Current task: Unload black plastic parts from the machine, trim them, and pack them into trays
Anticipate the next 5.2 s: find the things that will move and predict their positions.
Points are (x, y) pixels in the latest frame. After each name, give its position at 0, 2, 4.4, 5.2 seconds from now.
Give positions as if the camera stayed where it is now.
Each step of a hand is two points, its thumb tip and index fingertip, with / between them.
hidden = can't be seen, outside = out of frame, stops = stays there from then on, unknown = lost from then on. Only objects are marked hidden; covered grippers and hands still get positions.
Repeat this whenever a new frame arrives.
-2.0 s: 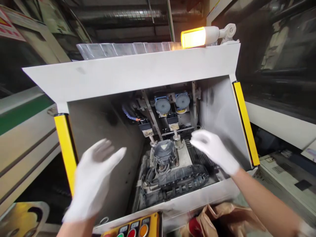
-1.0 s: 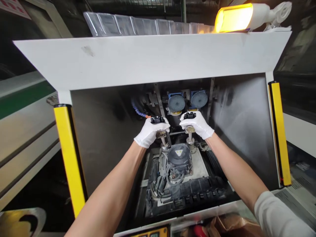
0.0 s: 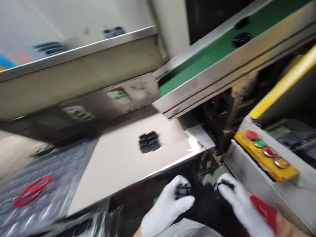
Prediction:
black plastic part: (183, 191) hidden (104, 156) (93, 157)
black plastic part: (145, 148) outside hidden hidden
left hand: (193, 201)/(186, 193) outside unknown

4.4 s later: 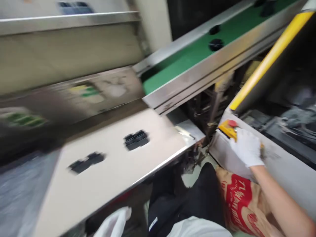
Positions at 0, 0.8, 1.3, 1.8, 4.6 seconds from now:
black plastic part: (79, 166) (64, 169) outside (115, 224) hidden
black-handled tool with thin metal tip: hidden (196, 165) (189, 186) (179, 217) (167, 201)
right hand: (232, 136)/(235, 131) (199, 172)/(203, 164) unknown

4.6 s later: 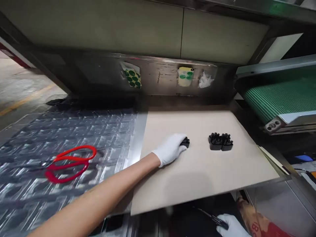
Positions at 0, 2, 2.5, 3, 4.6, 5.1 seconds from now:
black-handled tool with thin metal tip: (218, 222) hidden outside hidden hidden hidden

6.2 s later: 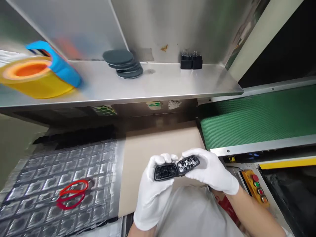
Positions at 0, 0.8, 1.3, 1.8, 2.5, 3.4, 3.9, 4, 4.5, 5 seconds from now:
black plastic part: (166, 172) (167, 158) (170, 167) (168, 168) (174, 169) (187, 179) (182, 184) (182, 187) (187, 185) (187, 183)
black plastic part: (188, 165) (187, 160) (189, 169) (189, 168) (191, 170) (206, 175) (203, 182) (202, 184) (205, 186) (207, 181)
left hand: (174, 176)/(164, 166) (171, 162)/(167, 157) (175, 177)/(171, 164) (173, 176)/(170, 164) (173, 165)/(177, 166) (193, 184)/(185, 166) (190, 192)/(180, 171) (190, 194)/(180, 172) (195, 193)/(186, 171) (197, 182)/(189, 167)
right hand: (184, 174)/(182, 156) (181, 166)/(180, 152) (184, 177)/(184, 161) (183, 175)/(182, 159) (190, 170)/(186, 159) (203, 178)/(204, 159) (197, 184)/(202, 165) (197, 185)/(202, 167) (198, 188)/(202, 171) (204, 183)/(200, 170)

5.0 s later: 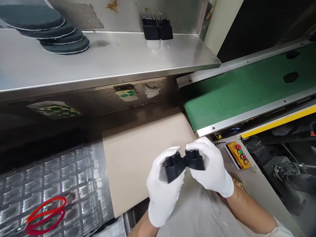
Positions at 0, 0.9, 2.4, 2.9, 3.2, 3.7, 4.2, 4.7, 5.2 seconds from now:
black plastic part: (174, 167) (171, 174) (145, 189) (153, 184) (156, 190) (160, 191) (148, 180) (147, 190) (147, 199)
black plastic part: (195, 160) (188, 173) (191, 211) (202, 234) hidden hidden hidden (211, 216) outside
left hand: (184, 164)/(174, 151) (181, 173)/(177, 154) (159, 183)/(149, 162) (166, 187)/(160, 158) (167, 203)/(173, 167) (165, 194)/(171, 199) (153, 187)/(156, 159) (160, 175)/(148, 168) (164, 182)/(150, 176)
right hand: (191, 162)/(185, 151) (183, 176)/(177, 153) (191, 208)/(171, 191) (184, 202)/(174, 197) unknown

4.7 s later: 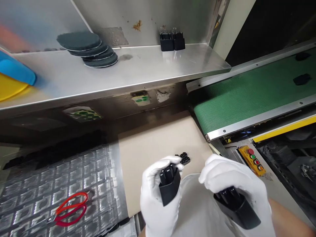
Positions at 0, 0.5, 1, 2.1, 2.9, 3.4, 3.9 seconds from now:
black plastic part: (170, 184) (171, 192) (172, 187) hidden hidden hidden hidden
black plastic part: (237, 207) (221, 236) (226, 214) outside (272, 163) (243, 173) (234, 139)
left hand: (180, 172)/(170, 165) (184, 179)/(173, 171) (184, 177)/(175, 169) unknown
right hand: (237, 207)/(209, 197) (189, 202)/(177, 202) (196, 190)/(185, 184) outside (266, 163)/(262, 154) (237, 169)/(232, 159) (233, 141)/(229, 127)

